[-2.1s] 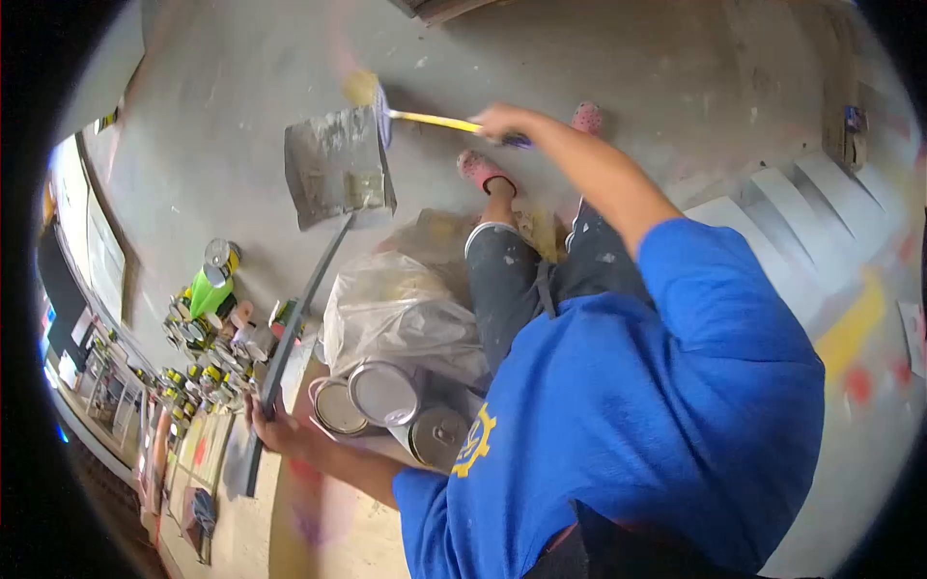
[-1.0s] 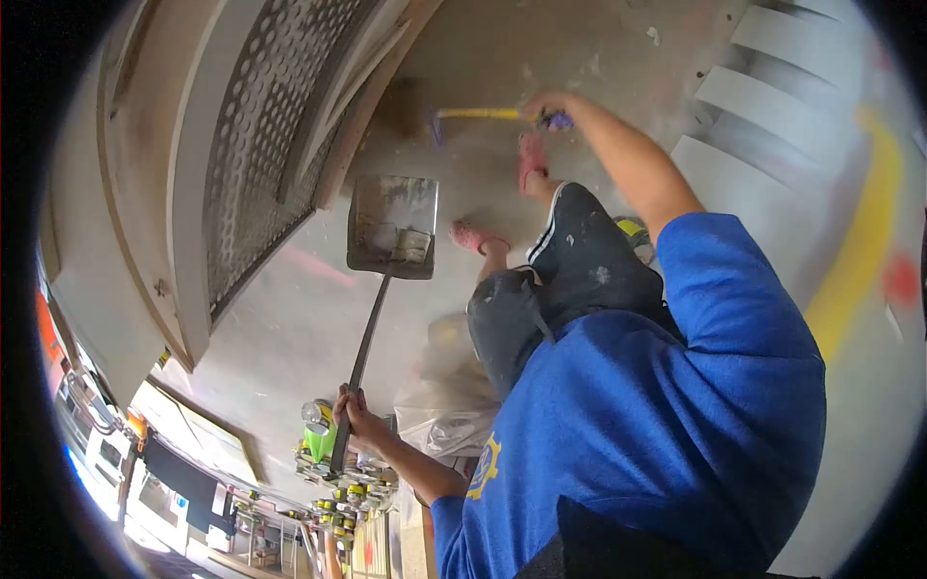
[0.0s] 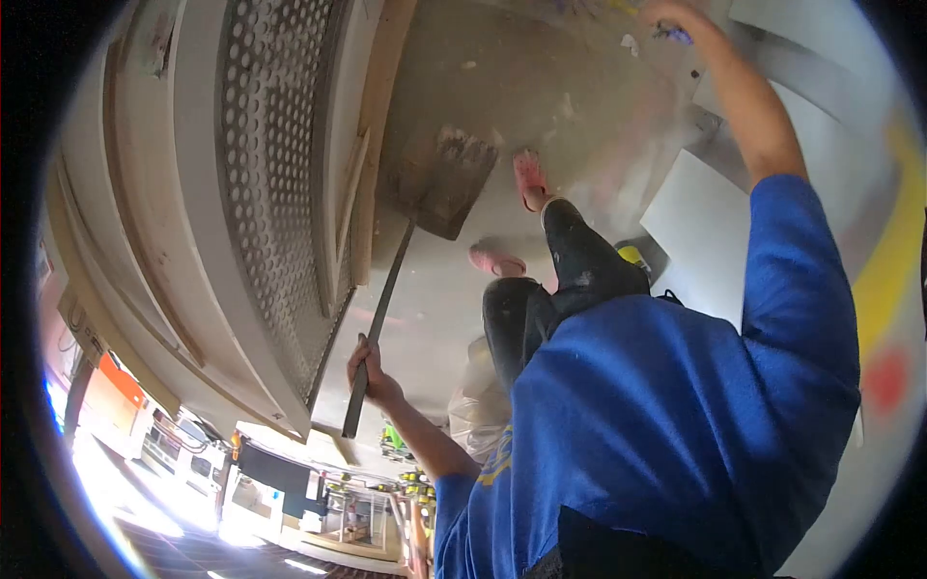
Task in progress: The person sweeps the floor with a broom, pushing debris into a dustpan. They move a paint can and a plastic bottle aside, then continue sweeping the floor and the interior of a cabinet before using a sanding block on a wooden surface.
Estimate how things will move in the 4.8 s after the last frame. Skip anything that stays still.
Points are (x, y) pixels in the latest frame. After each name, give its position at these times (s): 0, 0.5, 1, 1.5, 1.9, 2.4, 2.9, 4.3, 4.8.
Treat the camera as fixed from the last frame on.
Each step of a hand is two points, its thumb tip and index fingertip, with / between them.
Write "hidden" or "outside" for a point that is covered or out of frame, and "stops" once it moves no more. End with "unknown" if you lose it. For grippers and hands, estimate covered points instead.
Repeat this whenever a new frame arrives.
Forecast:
broom with yellow handle and purple head: (620, 6) (626, 216) (550, 114) (604, 260) (651, 230) (726, 164) (731, 116) (714, 27) outside
long-handled metal dustpan: (435, 200) (426, 159) (433, 168) (429, 214) (484, 182) (568, 98) (575, 60) (531, 25) outside
left hand: (370, 351)/(367, 350) (344, 249)/(345, 244) (295, 295)/(300, 294) (319, 307)/(319, 308) (373, 253)/(372, 255) (483, 125)/(465, 139) (508, 93)/(490, 98) (447, 103)/(417, 117) (361, 183)/(375, 165)
right hand: (641, 24)/(644, 26) (647, 317)/(650, 303) (563, 147)/(558, 155) (583, 340)/(590, 332) (643, 234)/(642, 241) (715, 220)/(709, 215) (714, 148)/(716, 154) (767, 78)/(763, 79) outside

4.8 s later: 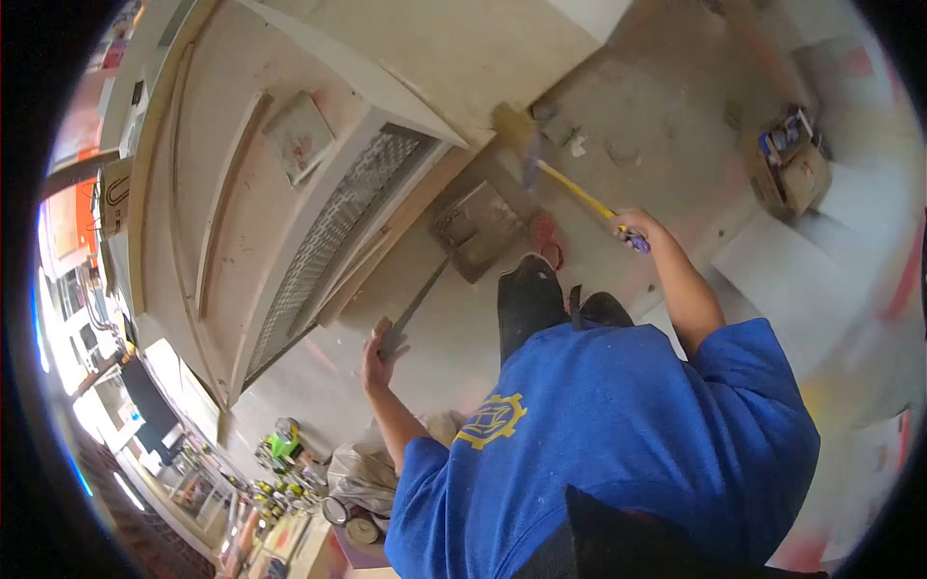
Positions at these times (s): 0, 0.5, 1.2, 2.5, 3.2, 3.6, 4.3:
broom with yellow handle and purple head: (558, 177) (645, 83) outside outside outside outside outside
long-handled metal dustpan: (469, 239) (439, 217) hidden hidden hidden hidden hidden
left hand: (374, 334)/(384, 320) (375, 299)/(372, 314) outside outside (185, 36)/(189, 41) (212, 11)/(214, 11) (270, 4)/(270, 3)
right hand: (613, 221)/(610, 222) (695, 119)/(699, 119) outside outside outside outside (255, 14)/(253, 15)

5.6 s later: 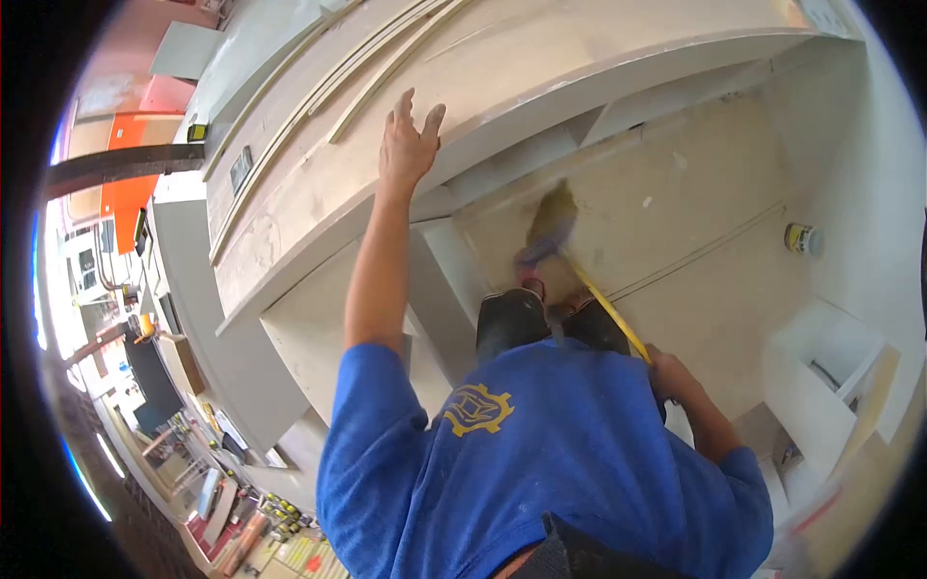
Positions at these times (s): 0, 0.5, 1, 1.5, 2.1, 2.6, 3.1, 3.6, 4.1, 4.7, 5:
broom with yellow handle and purple head: (582, 278) (533, 142) (583, 274) (551, 239) (458, 269) (527, 233) (672, 253) (667, 210) (690, 164) (684, 172) (720, 177)
left hand: (432, 105)/(405, 90) (444, 101)/(425, 92) (447, 102)/(426, 93) (479, 110)/(462, 98) (411, 111)/(397, 103) (441, 106)/(423, 110) (444, 109)/(433, 119) (460, 97)/(450, 97) (755, 53)/(742, 27) (757, 43)/(736, 25) (754, 40)/(731, 29)
right hand: (647, 364)/(648, 349) (532, 164)/(530, 167) (645, 328)/(638, 314) (608, 287)/(604, 279) (494, 299)/(492, 298) (577, 259)/(577, 258) (686, 310)/(684, 303) (677, 261)/(678, 259) (693, 218)/(693, 225) (714, 197)/(714, 205) (752, 209)/(748, 212)

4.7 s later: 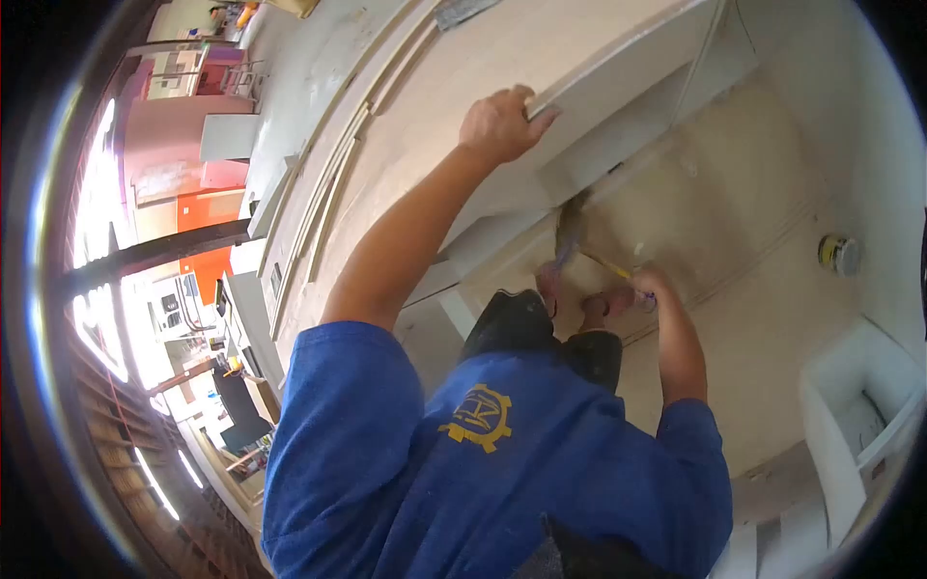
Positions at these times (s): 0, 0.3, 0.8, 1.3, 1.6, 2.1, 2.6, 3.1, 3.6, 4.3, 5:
broom with yellow handle and purple head: (592, 258) (641, 254) (632, 199) (722, 269) (692, 202) (735, 376) (700, 338) (724, 264) (749, 154) (779, 106) (814, 149)
left hand: (555, 115)/(528, 99) (551, 111)/(521, 110) (548, 113)/(520, 112) (560, 117)/(537, 109) (560, 108)/(537, 101) (570, 114)/(532, 119) (556, 120)/(525, 116) (558, 107)/(540, 100) (729, 41)/outside (703, 33)/outside (696, 34)/outside
right hand: (633, 280)/(636, 288) (685, 288)/(684, 289) (671, 254)/(670, 268) (709, 354)/(710, 349) (705, 252)/(699, 262) (703, 399)/(701, 405) (684, 392)/(680, 401) (686, 343)/(680, 352) (744, 191)/(743, 197) (783, 158)/(778, 163) (832, 207)/(827, 209)

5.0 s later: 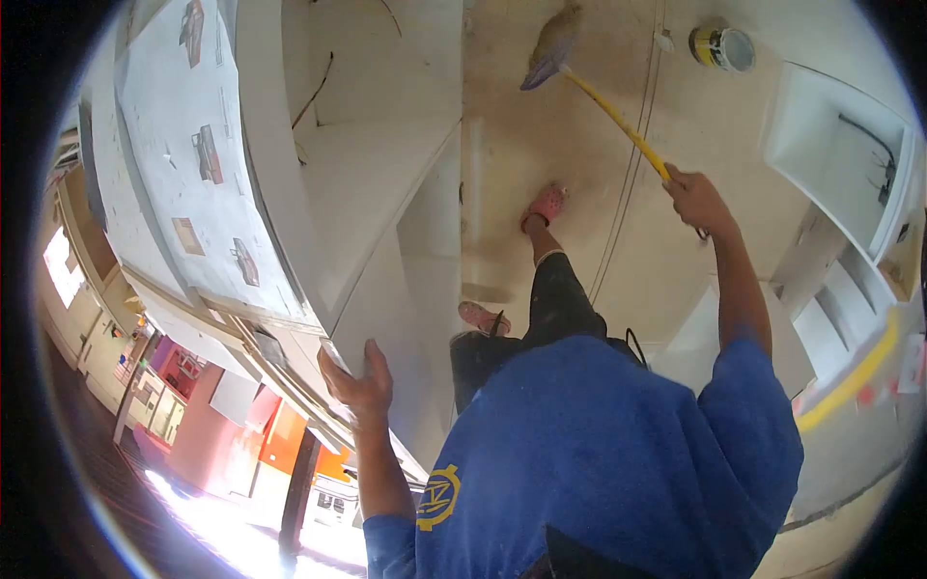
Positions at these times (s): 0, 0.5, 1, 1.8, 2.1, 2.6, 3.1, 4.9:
broom with yellow handle and purple head: (591, 93) (628, 110) (642, 79) (591, 122) (702, 192) (661, 53) (751, 188) (791, 217)
left hand: (366, 345)/(323, 343) (368, 343)/(324, 341) (368, 343)/(329, 340) (370, 346)/(332, 341) (376, 350)/(333, 343) (487, 300)/(450, 266) (528, 151)/(527, 98) (701, 104)/(695, 84)
right hand: (661, 172)/(659, 160) (681, 197)/(680, 185) (672, 154)/(674, 148) (625, 174)/(622, 161) (702, 260)/(703, 247) (678, 125)/(676, 112) (733, 260)/(731, 252) (753, 289)/(748, 289)

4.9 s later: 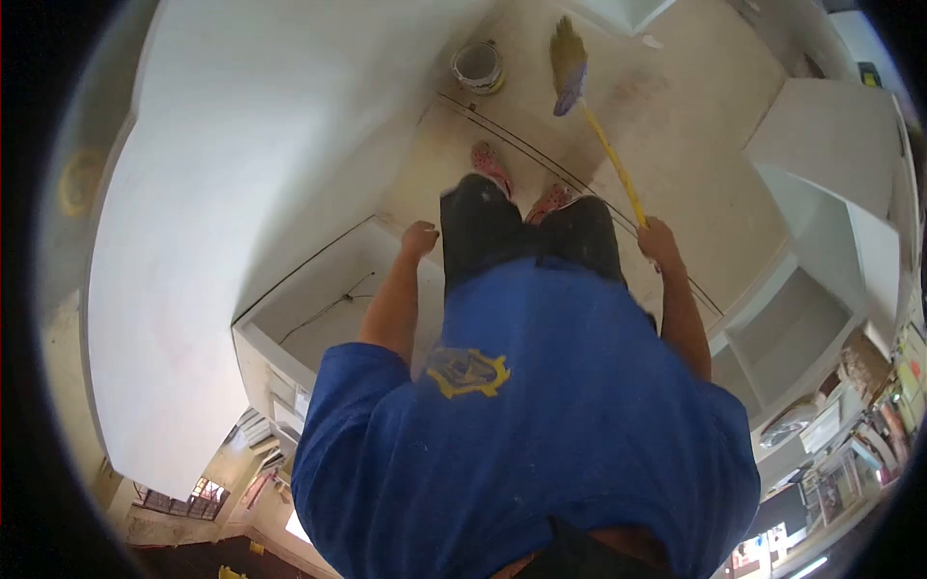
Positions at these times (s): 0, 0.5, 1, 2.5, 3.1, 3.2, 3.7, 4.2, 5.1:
broom with yellow handle and purple head: (595, 130) (579, 135) (488, 98) (689, 146) (565, 203) (615, 154) (666, 175) (610, 275) (626, 331)
open paint can with yellow label: (478, 67) (477, 71) (426, 154) (447, 117) (475, 23) (471, 23) (450, 41) (476, 62) (613, 124)
left hand: (438, 234)/(430, 225) (477, 77)/(480, 84) (413, 166)/(411, 167) (457, 125)/(457, 112) (455, 20)/(459, 16) (448, 14)/(451, 9) (425, 38)/(426, 39) (450, 73)/(456, 65) (614, 135)/(632, 122)
right hand: (639, 225)/(646, 223) (607, 227)/(617, 222) (569, 120)/(562, 114) (665, 242)/(663, 243) (535, 208)/(530, 211) (585, 146)/(575, 144) (566, 198)/(575, 206) (576, 266)/(570, 265) (606, 315)/(599, 313)

